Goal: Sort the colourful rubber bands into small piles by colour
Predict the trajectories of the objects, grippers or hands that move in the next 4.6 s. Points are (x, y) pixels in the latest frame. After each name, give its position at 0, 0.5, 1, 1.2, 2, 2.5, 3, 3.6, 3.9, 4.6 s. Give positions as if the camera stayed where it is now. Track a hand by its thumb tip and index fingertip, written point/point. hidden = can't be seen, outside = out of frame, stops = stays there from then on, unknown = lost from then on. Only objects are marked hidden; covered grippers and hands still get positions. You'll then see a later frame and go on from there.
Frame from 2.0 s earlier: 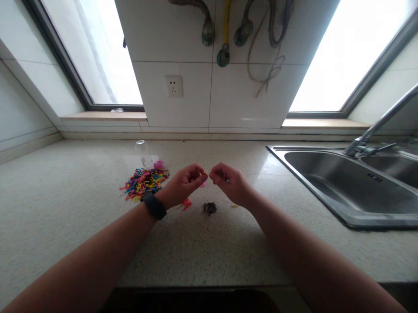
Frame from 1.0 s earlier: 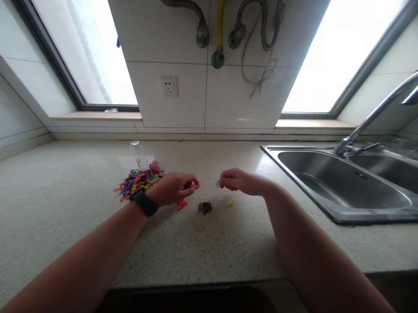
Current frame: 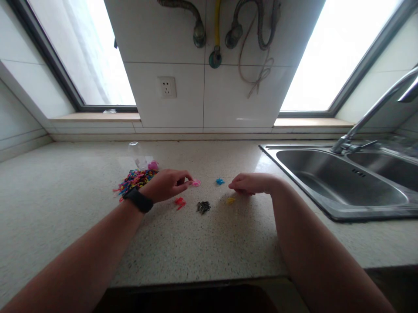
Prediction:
yellow rubber band: hidden hidden hidden hidden hidden (161, 176) (193, 181) (207, 175) (216, 168) (211, 178)
left hand: (191, 184)/(191, 184) (173, 167)/(173, 168) (160, 160)/(158, 165) (161, 168)/(158, 171) (154, 181)/(149, 183) (161, 173)/(158, 174) (192, 180)/(191, 181) (207, 176)/(206, 177) (214, 170)/(213, 169) (209, 182)/(209, 181)
right hand: (227, 189)/(240, 194) (227, 173)/(239, 181) (229, 170)/(239, 178) (229, 170)/(239, 178) (229, 170)/(239, 178) (228, 170)/(238, 177) (228, 170)/(237, 178) (224, 178)/(233, 185) (223, 179)/(230, 186) (212, 178)/(214, 182)

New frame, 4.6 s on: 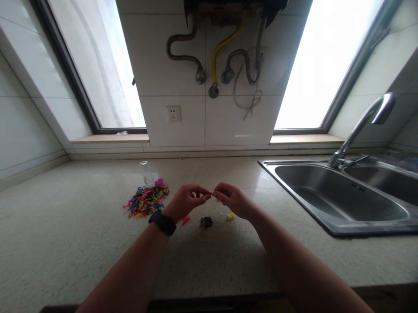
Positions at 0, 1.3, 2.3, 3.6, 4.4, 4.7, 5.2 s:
yellow rubber band: (212, 194) (211, 192) (231, 217) hidden hidden hidden hidden
left hand: (210, 198)/(211, 196) (206, 192)/(208, 193) (204, 196)/(206, 199) (201, 193)/(203, 193) (168, 193)/(169, 192) (163, 190)/(163, 188) (164, 193)/(165, 191)
right hand: (213, 194)/(215, 197) (215, 191)/(216, 193) (236, 216)/(235, 215) (230, 197)/(231, 199) (230, 187)/(229, 191) stops

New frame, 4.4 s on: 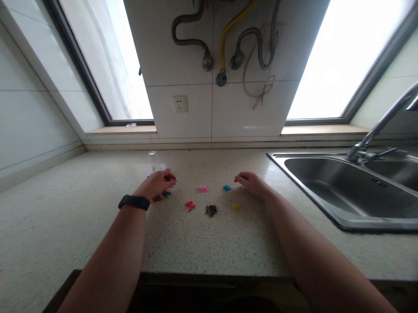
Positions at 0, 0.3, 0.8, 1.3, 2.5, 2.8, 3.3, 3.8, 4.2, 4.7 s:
black rubber band: hidden hidden hidden (178, 174) (203, 182) (203, 182) (203, 183) (203, 181) (206, 183) (212, 201)
left hand: (175, 183)/(176, 182) (170, 180)/(171, 178) (172, 182)/(173, 180) (176, 176)/(176, 176) (200, 183)/(202, 184) (200, 184)/(202, 184) (200, 184)/(201, 184) (201, 182)/(203, 182) (202, 184)/(204, 182) (210, 203)/(211, 201)

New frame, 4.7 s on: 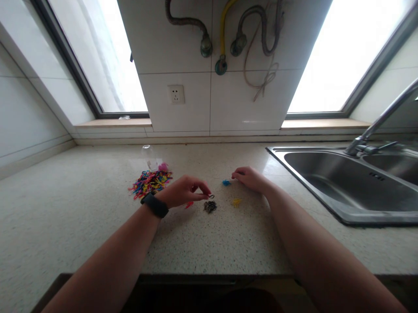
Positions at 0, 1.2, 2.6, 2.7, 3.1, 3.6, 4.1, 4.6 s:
blue rubber band: hidden hidden hidden hidden (172, 185) (216, 177) (227, 172) (225, 171)
left hand: (209, 199)/(210, 196) (176, 160)/(178, 163) (161, 155)/(164, 157) (161, 155)/(164, 157) (162, 155)/(164, 158) (167, 158)/(170, 161) (169, 160)/(171, 162) (170, 161)/(172, 163)
right hand: (233, 175)/(233, 179) (233, 175)/(233, 179) (168, 189)/(171, 186) (169, 189)/(172, 186) (174, 186)/(175, 185) (218, 175)/(214, 178) (228, 171)/(223, 172) (227, 171)/(226, 174)

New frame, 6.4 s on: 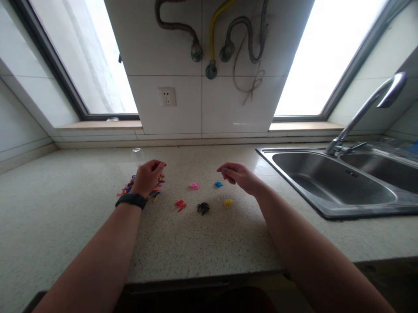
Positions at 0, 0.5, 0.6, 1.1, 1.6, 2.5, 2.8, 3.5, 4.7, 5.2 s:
blue rubber band: (223, 171) (224, 170) (224, 170) (222, 183) (220, 183) hidden hidden hidden hidden hidden
left hand: (165, 165)/(166, 167) (165, 165)/(167, 167) (165, 165)/(167, 167) (166, 165)/(167, 167) (166, 165)/(167, 167) (164, 164)/(165, 166) (162, 163)/(164, 165) (160, 180)/(157, 181) stops
right hand: (222, 170)/(218, 172) (222, 169)/(218, 171) (222, 168)/(218, 171) (225, 180)/(223, 182) (224, 181)/(221, 182) (230, 170)/(227, 171) stops

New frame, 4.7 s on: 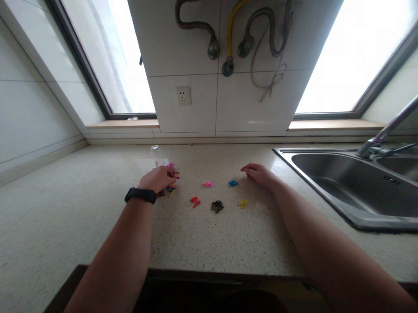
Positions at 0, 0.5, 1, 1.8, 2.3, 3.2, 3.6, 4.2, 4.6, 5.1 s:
pink rubber band: hidden hidden (178, 178) (215, 186) (213, 179) (210, 184) (210, 184) hidden hidden hidden
left hand: (175, 180)/(173, 180) (177, 178)/(173, 179) (177, 178)/(176, 177) (213, 185)/(213, 186) (209, 180)/(210, 180) (209, 186)/(208, 185) (209, 186)/(208, 186) (207, 183)/(206, 184) stops

